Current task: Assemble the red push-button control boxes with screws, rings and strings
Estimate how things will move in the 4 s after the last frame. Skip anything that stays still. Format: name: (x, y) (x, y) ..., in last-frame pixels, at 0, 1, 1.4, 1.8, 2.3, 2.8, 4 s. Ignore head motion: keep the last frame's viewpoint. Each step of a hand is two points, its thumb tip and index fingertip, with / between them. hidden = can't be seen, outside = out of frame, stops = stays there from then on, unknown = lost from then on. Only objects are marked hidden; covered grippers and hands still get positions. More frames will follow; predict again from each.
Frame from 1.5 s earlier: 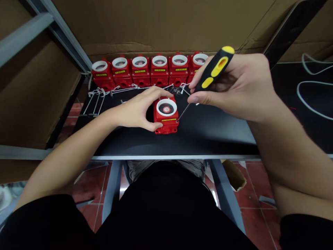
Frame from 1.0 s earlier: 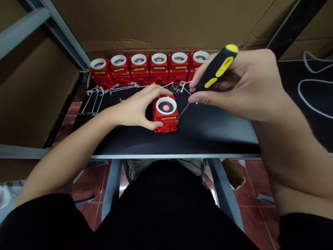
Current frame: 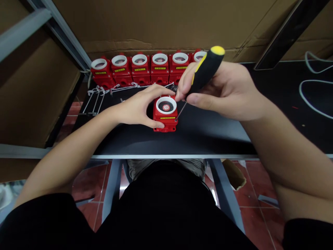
black and yellow screwdriver: (201, 76) (202, 76) (198, 85) (194, 77) (200, 75) (199, 74) (199, 81)
right hand: (181, 112)/(184, 96) (175, 113)/(183, 90) (177, 117)/(176, 96) (181, 106)/(171, 91) (173, 107)/(179, 100) (176, 104)/(177, 87) (175, 108)/(186, 93)

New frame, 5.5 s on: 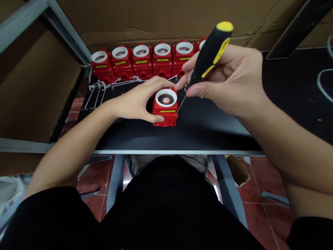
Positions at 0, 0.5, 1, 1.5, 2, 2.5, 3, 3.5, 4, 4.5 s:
black and yellow screwdriver: (204, 63) (210, 61) (211, 61) (197, 56) (208, 60) (203, 55) (203, 54) (208, 55) (207, 56) (210, 58)
right hand: (181, 100)/(186, 71) (190, 91)/(192, 75) (177, 93)/(186, 84) (185, 91)/(179, 71) (182, 85)/(185, 83) (177, 95)/(187, 67) (180, 92)/(183, 67) (179, 90)/(180, 76) (180, 91)/(186, 74) (176, 99)/(185, 74)

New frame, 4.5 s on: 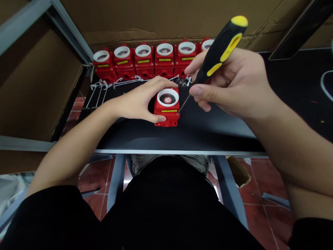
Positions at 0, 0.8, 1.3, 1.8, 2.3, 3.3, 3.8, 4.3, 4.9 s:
black and yellow screwdriver: (214, 58) (215, 57) (206, 56) (216, 60) (211, 56) (216, 54) (196, 94) (191, 97) (192, 90)
left hand: (164, 126)/(178, 93) (164, 126)/(178, 92) (164, 127)/(179, 92) (163, 126)/(179, 91) (164, 127)/(179, 92) (163, 126)/(180, 93) (165, 125)/(178, 92) (168, 118)/(173, 88) (170, 113)/(171, 85)
right hand: (179, 99)/(188, 74) (186, 93)/(187, 81) (181, 98)/(189, 74) (184, 96)/(189, 86) (188, 90)/(187, 74) (189, 89)/(190, 68) (191, 108)/(195, 103) (180, 105)/(188, 106) (182, 101)/(189, 102)

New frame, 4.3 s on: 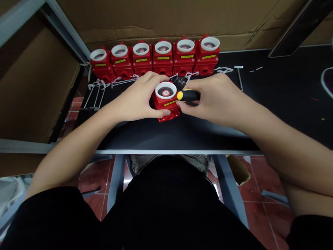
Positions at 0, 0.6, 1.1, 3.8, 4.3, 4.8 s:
black and yellow screwdriver: (190, 96) (191, 89) (192, 83) (296, 19) (245, 19) (241, 32)
left hand: (168, 117)/(172, 87) (169, 112)/(170, 84) (168, 111)/(169, 83) (163, 117)/(170, 79) (159, 117)/(165, 82) (163, 117)/(162, 92)
right hand: (179, 104)/(187, 105) (181, 100)/(189, 102) (182, 100)/(189, 98) (279, 37)/(296, 41) (204, 35)/(216, 49) (221, 41)/(223, 35)

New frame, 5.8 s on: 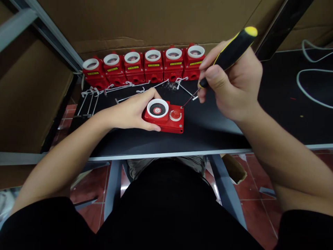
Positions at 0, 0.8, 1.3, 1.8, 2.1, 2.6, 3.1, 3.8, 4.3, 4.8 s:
black and yellow screwdriver: (221, 64) (216, 56) (201, 50) (214, 53) (213, 54) (209, 61) (212, 60) (211, 66) (212, 61) (208, 66)
left hand: (162, 132)/(159, 106) (160, 132)/(159, 106) (160, 132)/(160, 106) (158, 132)/(159, 107) (159, 132)/(159, 106) (159, 133)/(157, 108) (160, 133)/(159, 107) (160, 132)/(159, 107) (162, 134)/(162, 107) (157, 132)/(167, 102)
right hand: (205, 72)/(202, 74) (189, 85)/(189, 71) (181, 77)/(178, 69) (191, 78)/(181, 64) (190, 80)/(181, 65) (186, 94)/(185, 74) (195, 82)/(185, 73) (185, 104)/(196, 83) (186, 91)/(197, 78) (188, 98)/(191, 84)

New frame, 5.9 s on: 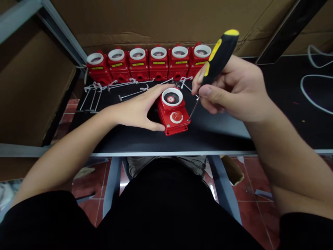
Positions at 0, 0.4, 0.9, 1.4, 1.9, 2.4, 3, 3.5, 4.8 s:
black and yellow screwdriver: (214, 67) (224, 68) (231, 70) (228, 78) (218, 73) (206, 73) (214, 83) (217, 79) (209, 83)
left hand: (164, 135)/(178, 90) (175, 143)/(177, 82) (173, 138)/(175, 84) (173, 136)/(174, 83) (171, 137)/(175, 87) (170, 136)/(176, 87) (170, 137)/(177, 86) (169, 136)/(177, 86) (168, 134)/(177, 89)
right hand: (192, 94)/(198, 81) (208, 88)/(206, 91) (190, 98)/(193, 86) unknown

